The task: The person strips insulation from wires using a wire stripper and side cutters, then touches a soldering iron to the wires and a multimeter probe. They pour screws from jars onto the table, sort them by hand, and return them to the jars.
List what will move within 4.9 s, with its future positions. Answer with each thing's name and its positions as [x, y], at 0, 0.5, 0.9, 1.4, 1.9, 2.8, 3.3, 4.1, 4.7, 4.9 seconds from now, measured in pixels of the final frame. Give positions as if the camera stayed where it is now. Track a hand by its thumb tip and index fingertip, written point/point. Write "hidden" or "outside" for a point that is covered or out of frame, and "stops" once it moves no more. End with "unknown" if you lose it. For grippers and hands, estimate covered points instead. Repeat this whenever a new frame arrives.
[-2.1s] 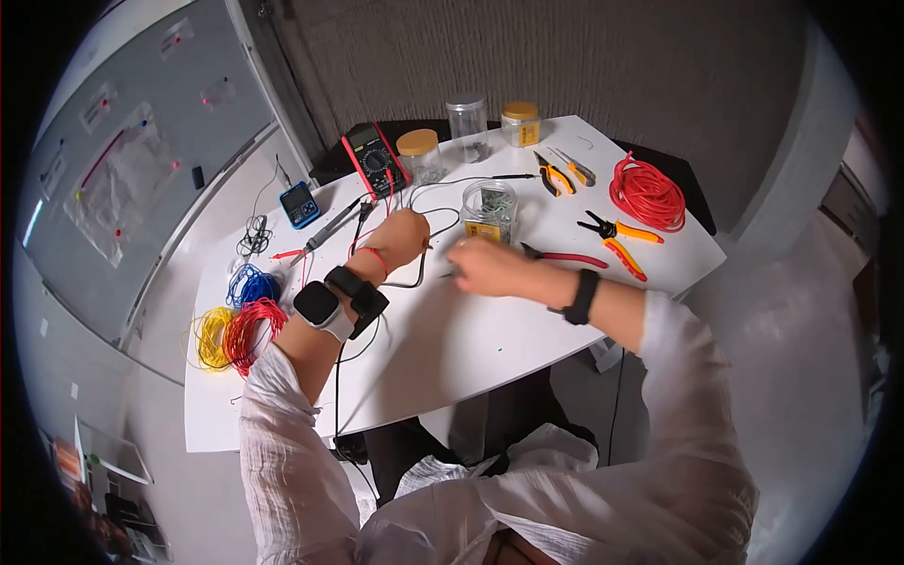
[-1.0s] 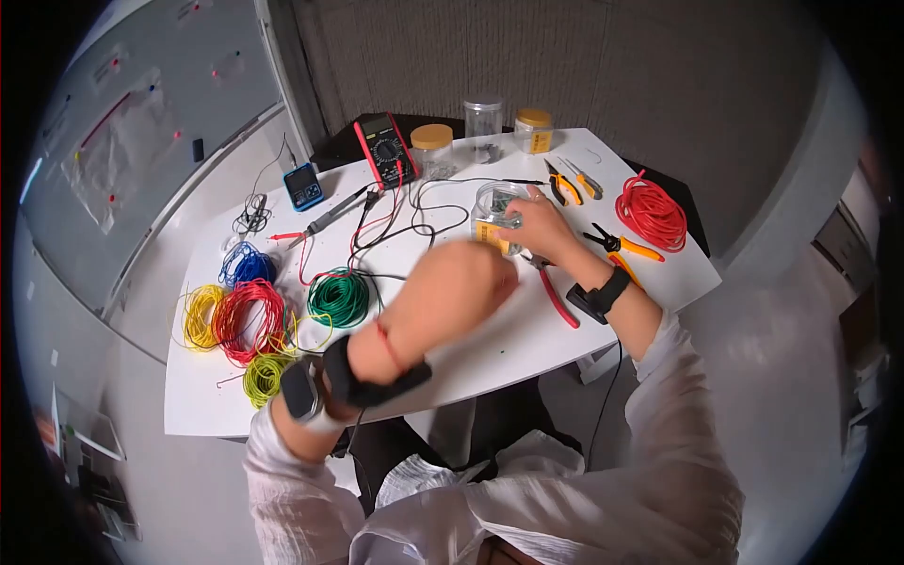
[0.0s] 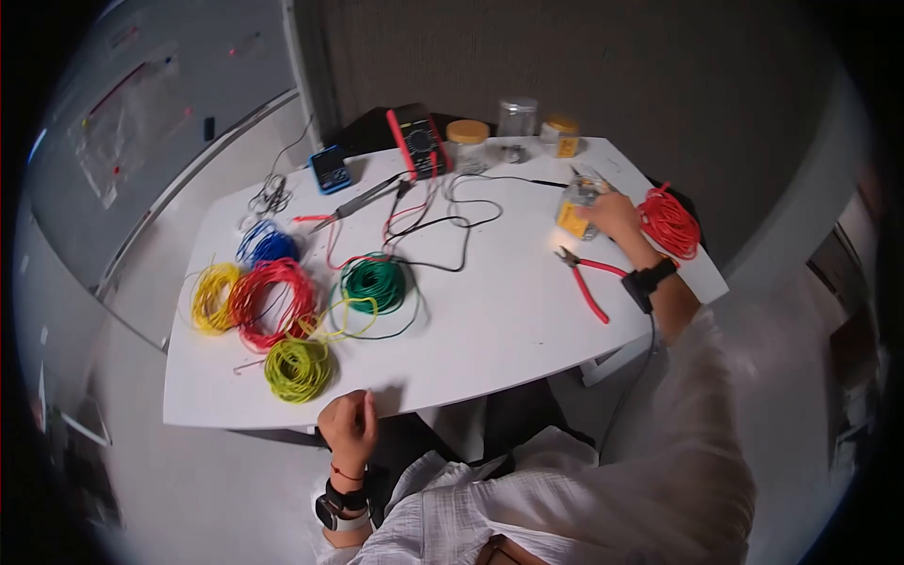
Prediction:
small clear screw jar with yellow label: [582, 208] [581, 205] [603, 135] [607, 145] [601, 150] [608, 154] stops
round clear plastic jar: [468, 151] [468, 151] [468, 151] [468, 151] [468, 151] [468, 151] [477, 130] [442, 340] [429, 359] [452, 353]
gold jar lid: [468, 130] [468, 130] [468, 130] [468, 130] [468, 130] [468, 130] [485, 100] [460, 305] stops
bunch of silver screws: [470, 164] [470, 164] [470, 164] [470, 164] [470, 164] [470, 164] [472, 147] [442, 345] [426, 369] [454, 368]
left hand: [368, 394]/[364, 400] [375, 394]/[368, 405] [364, 393]/[361, 403] [366, 389]/[366, 400] [364, 396]/[364, 401] [362, 401]/[364, 411] [368, 395]/[365, 404] [470, 372]/[411, 291] [456, 400]/[391, 320] [485, 403]/[420, 313]
right hand: [571, 212]/[595, 217] [579, 214]/[597, 216] [600, 138]/[615, 149] [603, 140]/[618, 143] [595, 149]/[611, 152] [452, 143]/[474, 110] [467, 121]/[475, 85] [452, 363]/[428, 269] [496, 285]/[509, 274] [502, 396]/[494, 307]

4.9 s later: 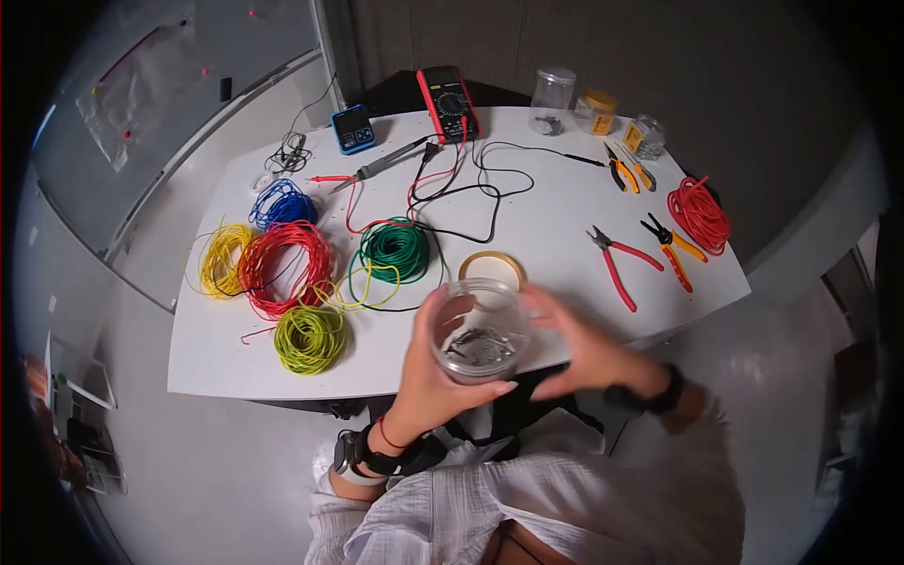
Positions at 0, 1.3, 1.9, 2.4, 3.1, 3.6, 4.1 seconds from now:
round clear plastic jar: [479, 332] [540, 294] [535, 294] [538, 295] [539, 292] [539, 300] [535, 299]
gold jar lid: [492, 273] [486, 317] stops
bunch of silver screws: [477, 347] [558, 298] [554, 301] [557, 302] [553, 297] [554, 304] [547, 305]
left hand: [511, 390]/[448, 288] [495, 351]/[465, 343] [494, 352]/[464, 340] [495, 352]/[468, 312] [498, 349]/[468, 293] stops
right hand: [527, 381]/[527, 286] [561, 328]/[548, 259] [560, 327]/[534, 269] [563, 326]/[537, 270] [566, 320]/[550, 268] [567, 328]/[548, 273] [564, 330]/[539, 273]

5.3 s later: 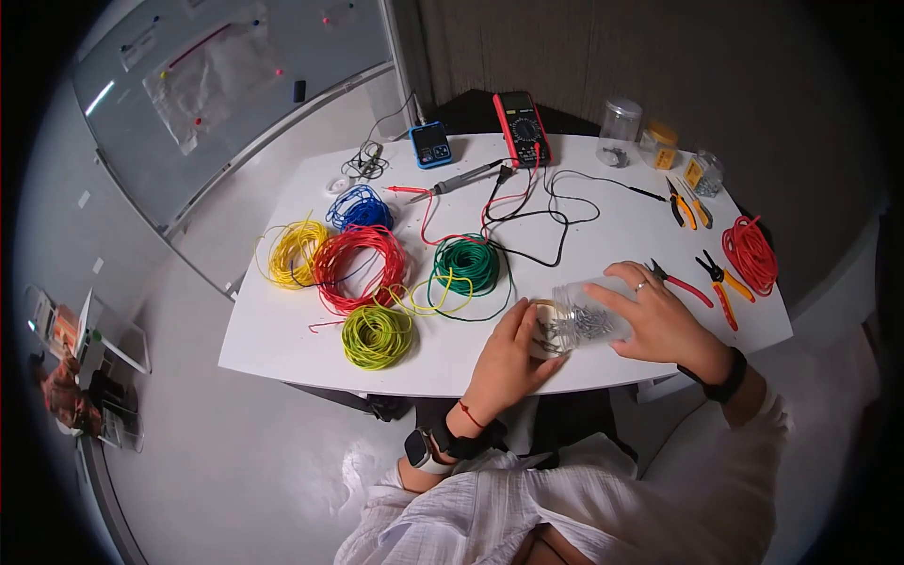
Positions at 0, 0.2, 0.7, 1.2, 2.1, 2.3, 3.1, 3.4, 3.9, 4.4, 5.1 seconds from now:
round clear plastic jar: [593, 314] [593, 313] [589, 315] [586, 318] [576, 314] [579, 306] [577, 303] [574, 300] [568, 297] [566, 297] [579, 277]
bunch of silver screws: [591, 327] [589, 327] [586, 331] [583, 334] [571, 334] [561, 329] [541, 325] stops
left hand: [558, 358]/[535, 304] [557, 358]/[537, 307] [557, 358]/[539, 309] [560, 358]/[546, 315] [560, 352]/[558, 310] [561, 354]/[564, 312] [558, 354]/[561, 306] stops

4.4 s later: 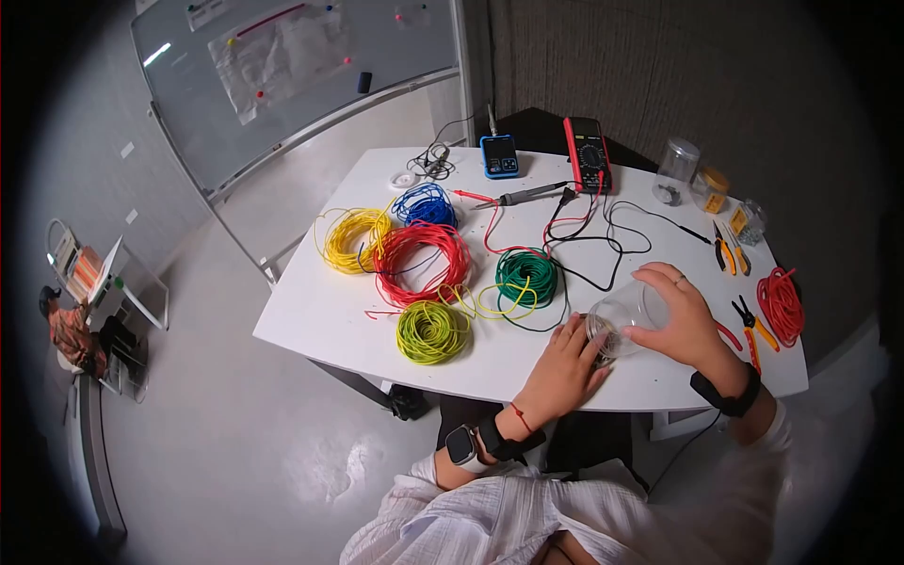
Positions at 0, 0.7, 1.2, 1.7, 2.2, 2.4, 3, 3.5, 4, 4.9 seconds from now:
round clear plastic jar: [627, 318] [640, 302] [713, 325] [694, 306] [674, 316] stops
bunch of silver screws: [599, 340] [599, 340] [632, 337] hidden hidden hidden hidden hidden hidden hidden
left hand: [605, 369]/[604, 330] [602, 370]/[609, 332] [595, 368]/[606, 330] [613, 367]/[631, 337] [612, 363]/[621, 338] stops
right hand: [636, 329]/[645, 273] [651, 308]/[668, 256] [744, 333]/[707, 335] [717, 325]/[692, 309] [657, 347]/[695, 305] [652, 349]/[691, 305] [674, 387]/[705, 355] [663, 377]/[671, 361] [659, 377]/[667, 365] unknown

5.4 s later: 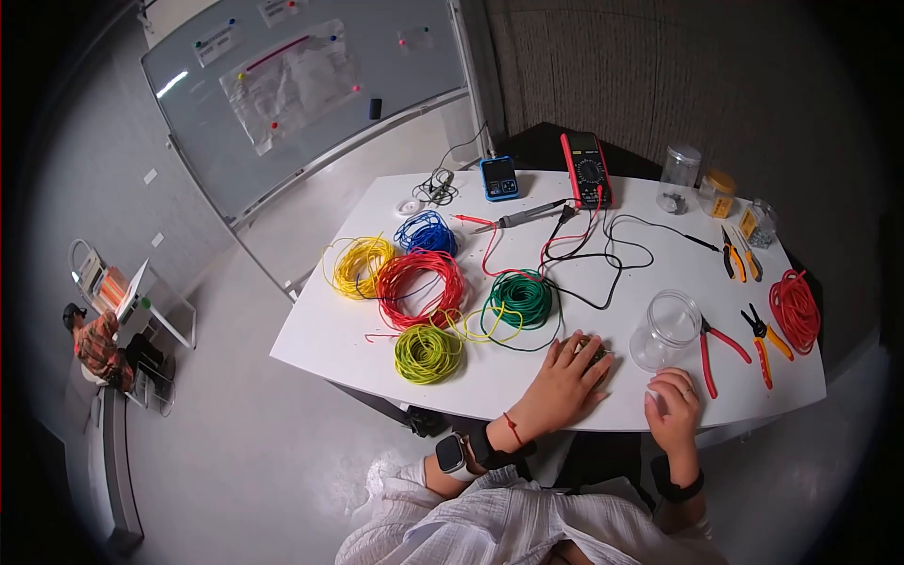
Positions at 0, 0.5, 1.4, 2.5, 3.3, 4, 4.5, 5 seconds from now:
gold jar lid: [585, 360] [585, 360] [585, 360] [585, 360] [590, 364] [623, 388] [658, 399] [739, 345]
bunch of silver screws: [593, 359] [593, 359] [593, 359] [593, 359] [596, 364] [629, 391] [664, 400] [741, 347]
left hand: [599, 394]/[610, 354] [597, 390]/[609, 349] [605, 391]/[611, 351] [590, 377]/[589, 354] [596, 395]/[609, 358] [618, 427]/[639, 351] [645, 431]/[674, 356] [672, 367]/[654, 281]

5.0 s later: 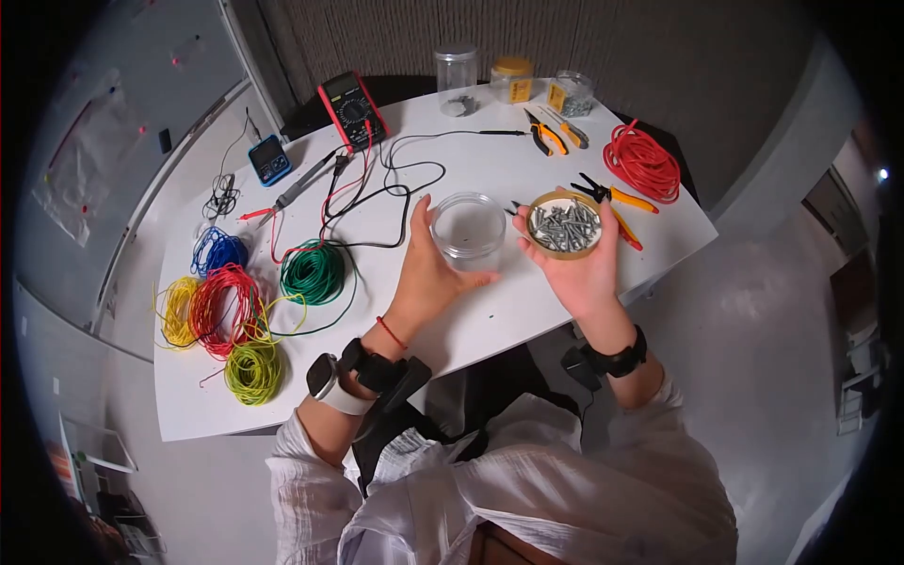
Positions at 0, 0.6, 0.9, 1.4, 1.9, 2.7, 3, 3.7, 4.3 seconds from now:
round clear plastic jar: [468, 234] [465, 235] [448, 247] [424, 257] [401, 305] [424, 119] [412, 98] [378, 153] [362, 366]
gold jar lid: [565, 225] [510, 184] [438, 210] [488, 186] [465, 238] [451, 245] stops
bunch of silver screws: [565, 227] [503, 197] [468, 225] [414, 271] [400, 319] [420, 147] [412, 114] [364, 180] [358, 375]
left hand: [492, 278]/[427, 196] [483, 276]/[437, 207] [469, 286]/[422, 221] [441, 303]/[387, 233] [423, 355]/[370, 271] [407, 353]/[391, 323] [401, 350]/[388, 329] [401, 356]/[338, 302] [398, 403]/[312, 335]
right hand: [604, 201]/[557, 190] [512, 166]/[497, 148] [426, 247]/[418, 168] [514, 145]/[472, 148] [481, 213]/[472, 203] [401, 131]/[424, 68] [384, 97]/[411, 57] [359, 167]/[371, 98] [450, 279]/[440, 215]

